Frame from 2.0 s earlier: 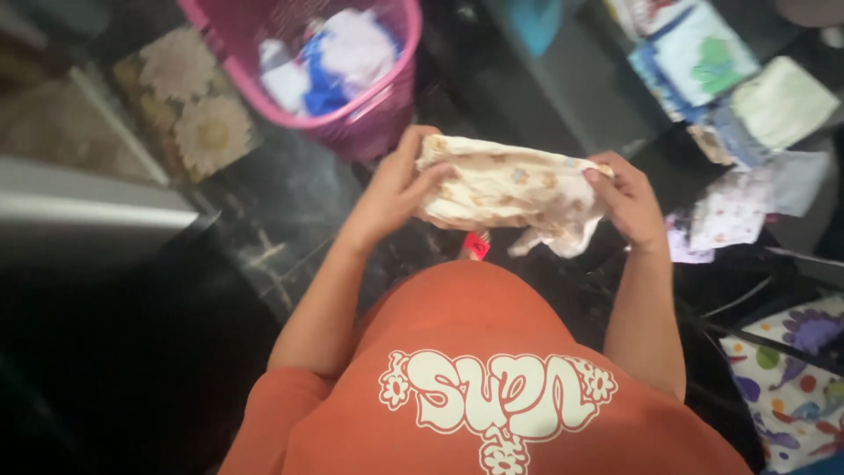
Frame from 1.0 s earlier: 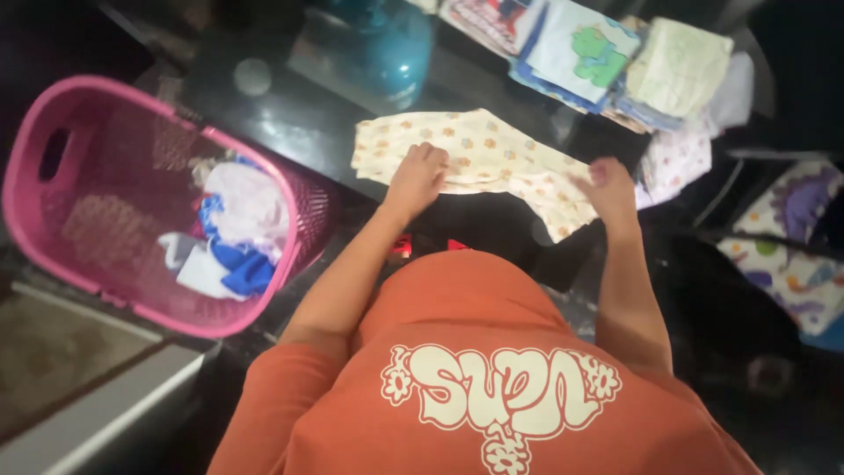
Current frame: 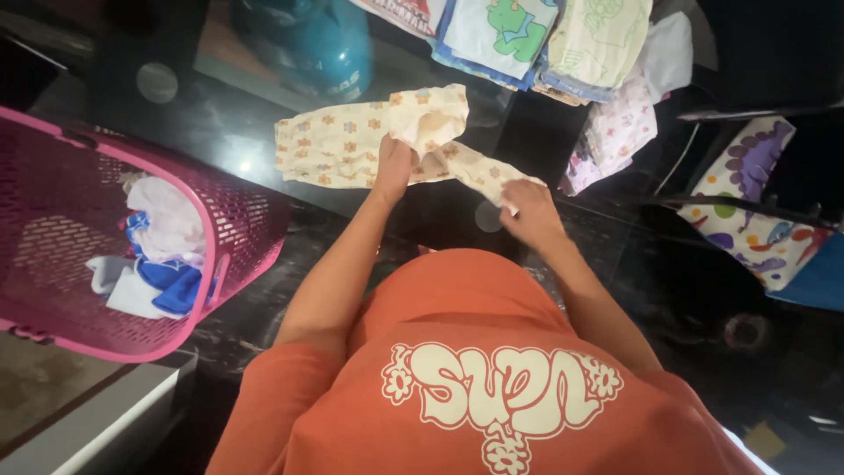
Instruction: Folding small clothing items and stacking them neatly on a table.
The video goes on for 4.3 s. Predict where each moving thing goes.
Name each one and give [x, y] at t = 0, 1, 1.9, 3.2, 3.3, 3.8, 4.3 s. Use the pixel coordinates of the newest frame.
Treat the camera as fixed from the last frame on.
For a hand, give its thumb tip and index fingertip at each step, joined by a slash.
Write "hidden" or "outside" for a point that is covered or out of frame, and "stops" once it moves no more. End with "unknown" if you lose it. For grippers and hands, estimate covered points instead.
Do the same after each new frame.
cream paw-print baby pants: [402, 139] [433, 154] [433, 152] [443, 153] [438, 154] [432, 156] [441, 158]
left hand: [409, 130]/[423, 137] [412, 181]/[398, 137] [326, 151]/[322, 154] [443, 175]/[443, 138] [442, 176]/[443, 140] [333, 169]/[302, 157] [329, 168]/[318, 166]
right hand: [504, 209]/[504, 198] [558, 170]/[576, 144] [527, 174]/[524, 167] [581, 181]/[584, 174] [565, 199]/[566, 194] [547, 156]/[557, 146] [558, 149]/[558, 141]

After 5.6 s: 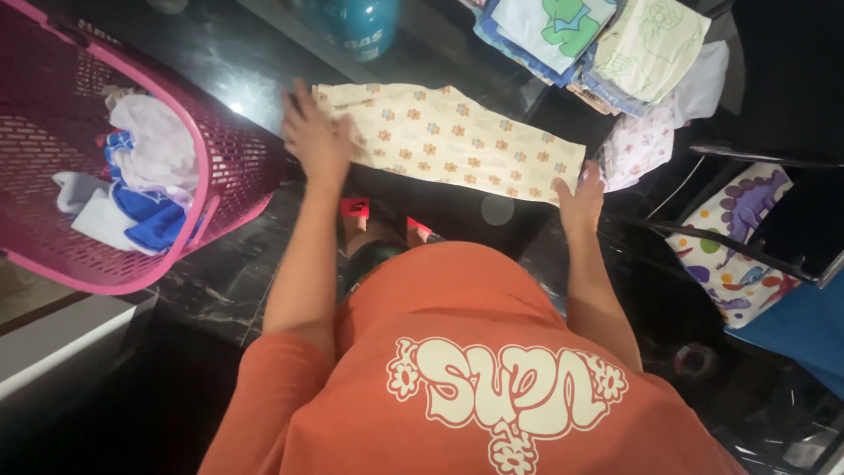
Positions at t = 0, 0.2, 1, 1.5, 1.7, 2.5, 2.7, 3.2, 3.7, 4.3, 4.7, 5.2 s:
cream paw-print baby pants: [451, 139] [445, 138] [451, 142] [451, 140] [452, 141] [454, 154] [434, 149] [418, 136] [442, 155] [450, 158] [509, 168] [797, 70]
left hand: [348, 119]/[305, 76] [344, 118]/[294, 90] [377, 124]/[376, 127] [387, 126]/[382, 128] [412, 132]/[378, 121] [410, 155]/[399, 150] [420, 153]/[415, 150] [403, 153]/[409, 143] [421, 152]/[406, 142] [428, 179]/[436, 139] [486, 163]/[490, 158] [703, 83]/[700, 63]
right hand: [556, 181]/[591, 161] [553, 185]/[580, 177] [491, 142]/[502, 130] [406, 159]/[414, 150] [403, 187]/[404, 146] [498, 147]/[511, 132] [455, 163]/[461, 140] [421, 189]/[418, 171] [428, 179]/[443, 147] [446, 175]/[495, 143] [519, 170]/[514, 160] [805, 83]/[797, 70]

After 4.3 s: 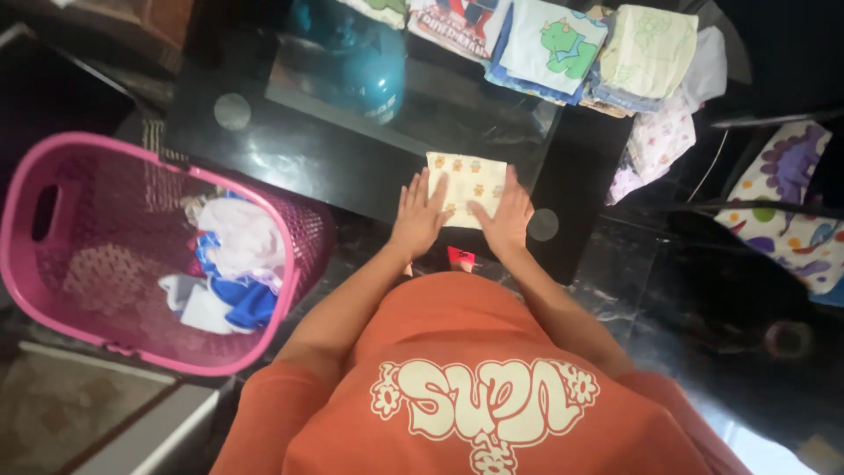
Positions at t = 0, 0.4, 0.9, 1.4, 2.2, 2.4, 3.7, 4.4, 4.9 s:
cream paw-print baby pants: [466, 187] [553, 178] outside outside outside outside [692, 241] stops
bunch of olive and cream clothes: [195, 207] [195, 207] [195, 207] [195, 207] [195, 207] [195, 207] [195, 207] [195, 207] [233, 249]
bunch of blue, white and pale pink clothes: [231, 264] [231, 264] [231, 264] [231, 264] [231, 264] [231, 264] [231, 264] [336, 282] [260, 302]
left hand: [450, 211]/[450, 173] [501, 185]/[505, 180] [692, 68]/[685, 51] [683, 53]/[672, 37] [693, 47]/outside [660, 56]/outside [305, 300]/[273, 287] [365, 279]/[319, 271] [344, 297]/[289, 269]
right hand: [466, 204]/[506, 165] [534, 185]/[528, 177] [797, 45]/[786, 34] [780, 16]/outside [701, 25]/outside [672, 25]/outside [356, 175]/[330, 153] [341, 264]/[340, 268] [290, 230]/[280, 204]

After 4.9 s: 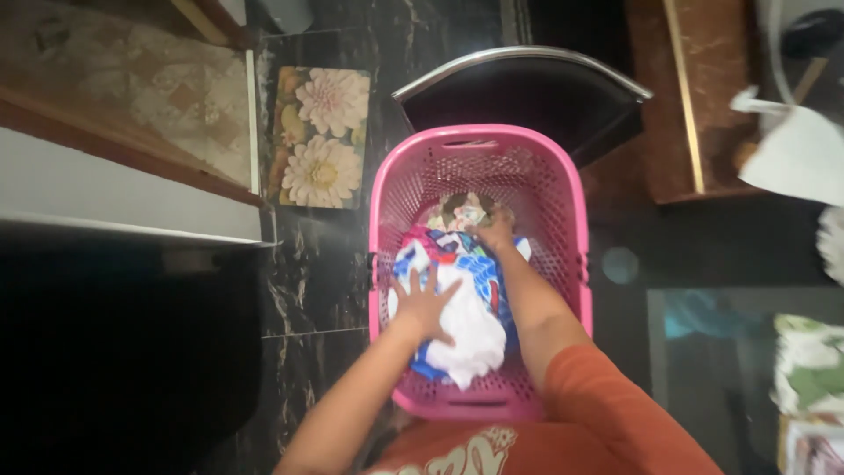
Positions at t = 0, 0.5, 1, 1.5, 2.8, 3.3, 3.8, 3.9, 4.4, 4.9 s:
white baby pants with colorful doodles: hidden hidden [509, 236] [529, 389] outside outside outside outside outside outside
bunch of olive and cream clothes: [466, 212] [447, 202] [479, 226] [515, 344] outside stops
bunch of blue, white and pale pink clothes: [458, 306] [455, 281] [485, 358] hidden hidden hidden hidden hidden hidden hidden
left hand: [452, 344]/[462, 275] [459, 340]/[460, 272] [470, 365]/[469, 306] [510, 383]/[516, 338] outside outside outside outside outside outside
right hand: [469, 224]/[490, 205] [450, 222]/[466, 205] [496, 229]/[525, 180] [519, 366]/[533, 306] outside outside outside outside outside/[543, 441] outside

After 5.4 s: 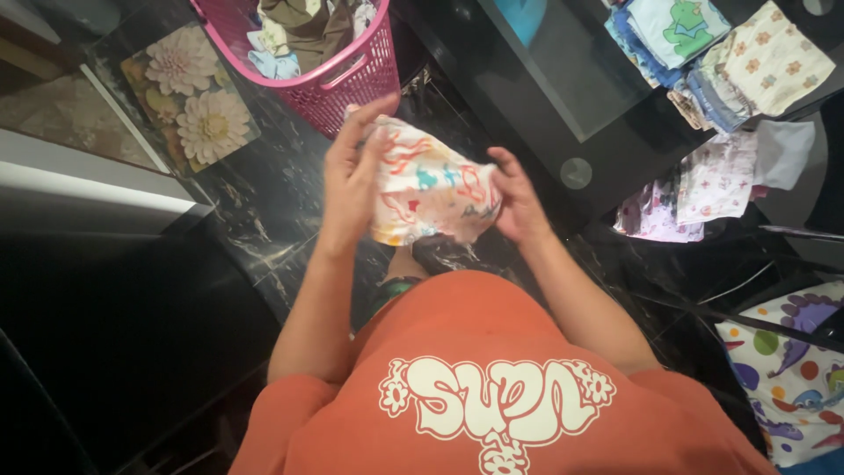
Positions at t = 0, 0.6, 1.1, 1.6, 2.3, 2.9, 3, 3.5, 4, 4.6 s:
white baby pants with colorful doodles: [429, 187] [507, 158] [678, 95] [565, 129] [547, 126] [539, 128] [537, 129] [540, 138] [542, 135] [544, 145]
left hand: [383, 132]/[386, 92] [434, 126]/[430, 101] [579, 70]/[606, 48] [460, 84]/[477, 69] [537, 153]/[567, 132] [526, 168]/[558, 130] [526, 168]/[559, 128] [515, 160]/[530, 150] [508, 169]/[524, 163] [519, 174]/[560, 120]
right hand: [493, 175]/[488, 154] [583, 170]/[591, 164] [737, 190]/[758, 175] [526, 179]/[531, 172] [621, 210]/[632, 209] [603, 238]/[603, 240] [597, 242]/[595, 244] [584, 259]/[586, 259] [623, 172]/[627, 177] [605, 245]/[620, 237]

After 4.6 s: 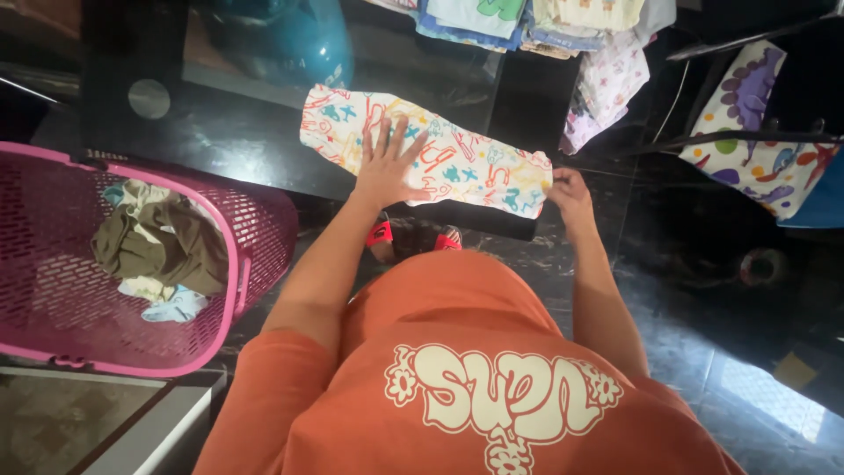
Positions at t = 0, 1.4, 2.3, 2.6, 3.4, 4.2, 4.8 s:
white baby pants with colorful doodles: [429, 156] [429, 154] [435, 161] [476, 175] [437, 171] [444, 179] [419, 148]
left hand: [429, 197]/[422, 132] [443, 203]/[452, 146] [348, 124]/[311, 85] [372, 153]/[359, 139] [361, 150]/[348, 140] [397, 165]/[380, 151] [393, 146]/[420, 155]
right hand: [546, 190]/[553, 172] [463, 155]/[465, 138] [531, 201]/[546, 199] [581, 187]/[585, 183] [395, 152]/[412, 149] [479, 186]/[493, 172] [424, 179]/[424, 154]

